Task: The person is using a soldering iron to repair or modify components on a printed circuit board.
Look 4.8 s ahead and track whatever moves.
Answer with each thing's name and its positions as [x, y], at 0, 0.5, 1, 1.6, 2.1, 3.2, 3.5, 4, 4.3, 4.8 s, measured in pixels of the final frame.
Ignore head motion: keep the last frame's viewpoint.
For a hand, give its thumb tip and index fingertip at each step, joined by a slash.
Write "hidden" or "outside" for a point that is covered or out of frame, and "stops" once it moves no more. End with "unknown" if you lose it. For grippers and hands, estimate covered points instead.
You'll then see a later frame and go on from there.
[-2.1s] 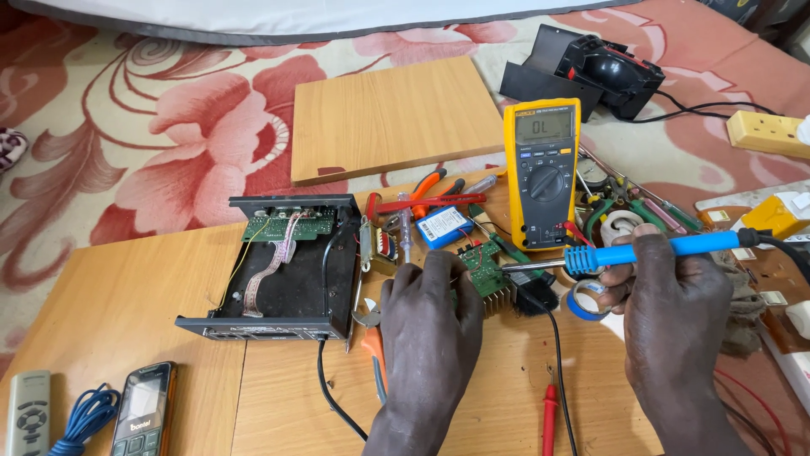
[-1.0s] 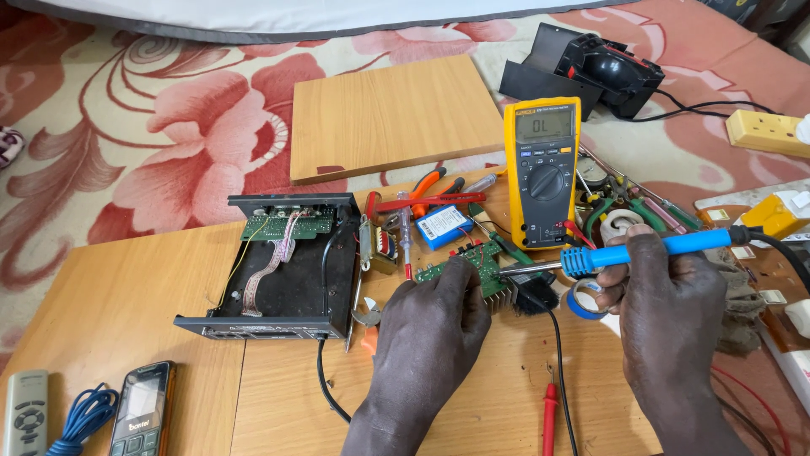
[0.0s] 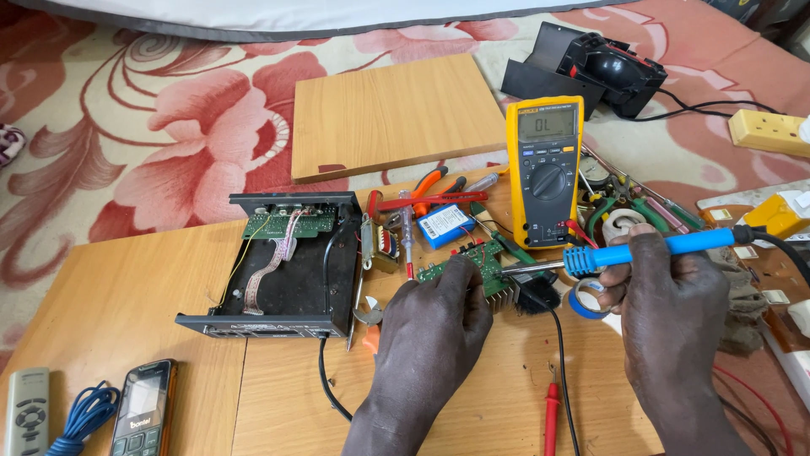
left hand: [472, 296]/[468, 294] [471, 298]/[467, 296] [471, 298]/[468, 296] [471, 298]/[467, 296] [467, 278]/[467, 282] [487, 282]/[478, 294] [485, 283]/[477, 294] [475, 283]/[473, 295] [475, 269]/[468, 273] [461, 272]/[456, 271]
right hand: [638, 232]/[606, 268] [643, 233]/[614, 248] [641, 234]/[614, 250] [636, 232]/[608, 261] [635, 231]/[608, 261] [638, 231]/[609, 262] [637, 231]/[609, 261] [638, 228]/[608, 255] [661, 226]/[627, 243] [646, 233]/[610, 266]

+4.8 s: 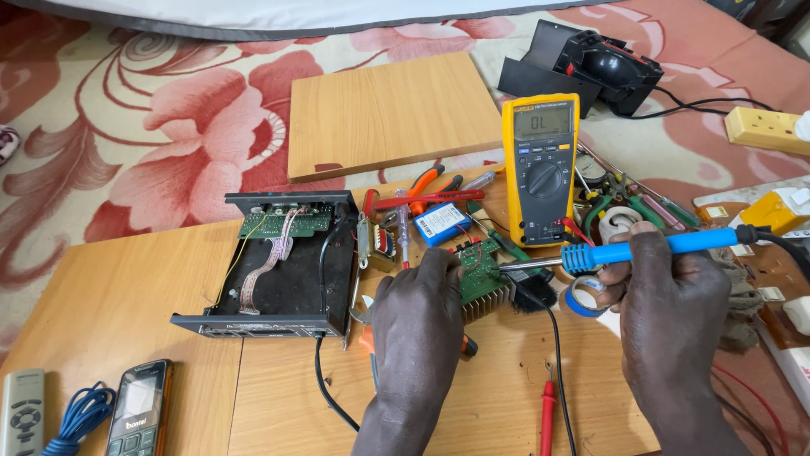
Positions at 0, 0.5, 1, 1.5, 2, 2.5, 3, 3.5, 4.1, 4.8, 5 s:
blue soldering iron: [633, 251] [630, 251] [626, 248] [625, 243] [599, 236] [594, 238] [591, 239] [610, 240] [606, 237] [621, 231] [634, 244]
green circuit board with heat sink: [471, 274] [470, 274] [469, 275] [469, 275] [465, 277] [464, 272] [437, 253] stops
left hand: [457, 271]/[452, 270] [458, 270]/[453, 270] [458, 271]/[455, 268] [429, 276]/[442, 244] [495, 304]/[432, 250] [485, 316]/[431, 238] [472, 272]/[395, 228] [469, 276]/[405, 240] [471, 271]/[404, 245] [473, 283]/[408, 244] [473, 283]/[408, 245]
right hand: [641, 231]/[606, 264] [637, 231]/[606, 254] [633, 230]/[604, 258] [633, 224]/[613, 227] [607, 228]/[591, 219] [602, 228]/[582, 225] [604, 229]/[577, 232] [634, 234]/[604, 228] [628, 230]/[598, 227] [641, 213]/[605, 227] [654, 218]/[619, 228]

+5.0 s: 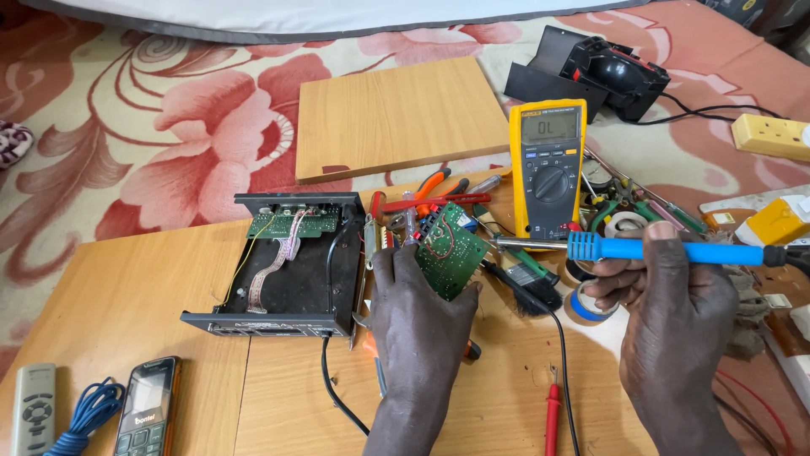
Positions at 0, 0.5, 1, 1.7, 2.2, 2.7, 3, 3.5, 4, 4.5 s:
blue soldering iron: [640, 250] [634, 252] [626, 255] [624, 254] [623, 255] [634, 252] stops
left hand: [479, 287]/[415, 247] [485, 289]/[419, 259] [482, 284]/[428, 264] [484, 285]/[431, 264] [481, 285]/[431, 263] [476, 283]/[424, 252] [466, 283]/[417, 255] stops
right hand: [662, 225]/[625, 233] [645, 230]/[619, 238] [635, 232]/[610, 239] [631, 234]/[604, 251] [631, 233]/[602, 248] [644, 232]/[618, 239] [651, 231]/[621, 253] [652, 232]/[624, 246] [650, 232]/[622, 243] [647, 229]/[617, 234]

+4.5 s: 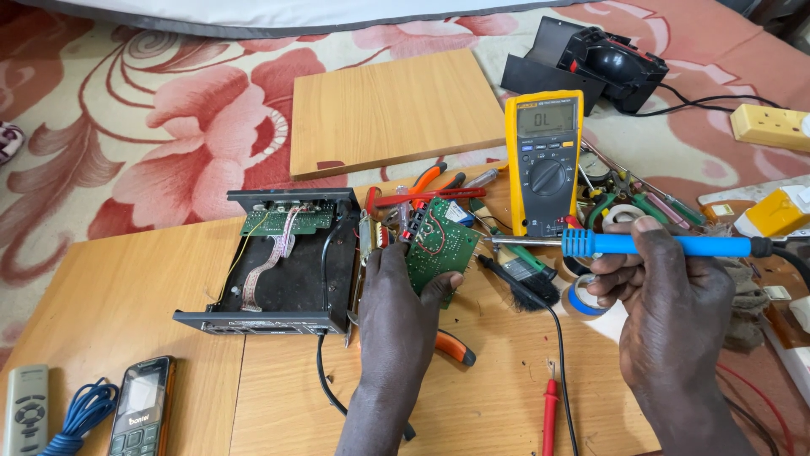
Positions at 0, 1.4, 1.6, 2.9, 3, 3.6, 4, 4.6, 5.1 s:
blue soldering iron: [633, 244] [644, 238] [644, 240] [677, 238] [678, 238] [680, 233] [681, 235] [673, 241] [632, 248]
green circuit board with heat sink: [438, 244] [445, 258] [444, 259] [437, 226] [436, 221] [459, 220] [442, 222] [461, 254] [461, 256]
left hand: [459, 273]/[411, 245] [445, 290]/[422, 250] [435, 290]/[420, 244] [410, 264]/[415, 244] [409, 261]/[417, 240] [425, 268]/[433, 249] [429, 253]/[412, 229] [439, 268]/[428, 250] [437, 271]/[435, 254]
right hand: [644, 220]/[614, 226] [639, 224]/[622, 232] [638, 225]/[622, 234] [680, 224]/[666, 228] [682, 223]/[668, 225] [683, 218]/[665, 221] [683, 218]/[665, 227] [673, 225]/[658, 240] [631, 236]/[616, 236]

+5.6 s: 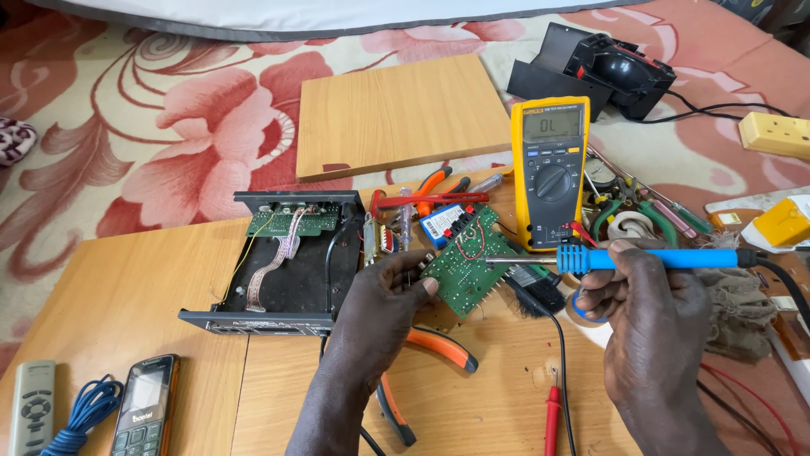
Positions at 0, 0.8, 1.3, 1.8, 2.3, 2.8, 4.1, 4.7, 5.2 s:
blue soldering iron: [624, 260] [600, 262] [593, 265] stops
right hand: [624, 246]/[605, 246] [599, 250]/[582, 255] [591, 255]/[575, 253] [583, 254]/[568, 254] stops

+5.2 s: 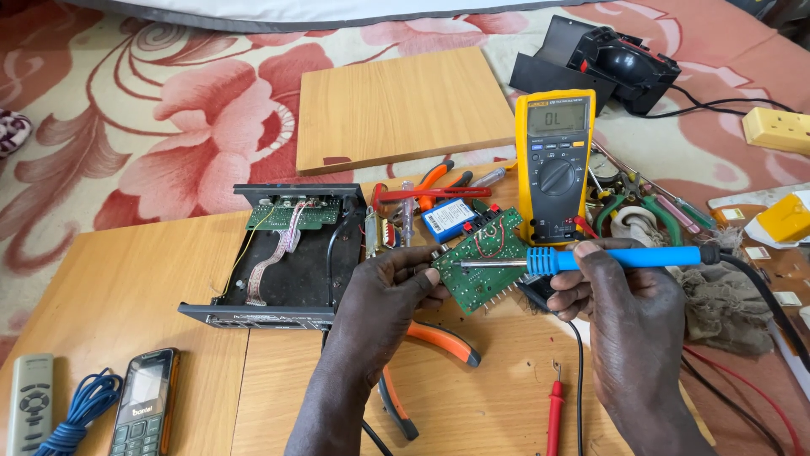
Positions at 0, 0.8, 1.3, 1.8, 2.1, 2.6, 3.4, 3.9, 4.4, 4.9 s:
left hand: [436, 272]/[444, 251] [437, 271]/[443, 251] [437, 271]/[445, 250] [438, 272]/[446, 250] [439, 271]/[445, 251] [439, 271]/[445, 249] [438, 272]/[444, 251] [427, 261]/[415, 242] [419, 261]/[434, 262] [412, 242]/[422, 256]
right hand: [582, 248]/[571, 254] [582, 245]/[566, 253] [582, 243]/[567, 251] [581, 242]/[567, 249] [583, 240]/[570, 246] [583, 244]/[572, 253] [584, 244]/[571, 250] [594, 239]/[576, 241] stops

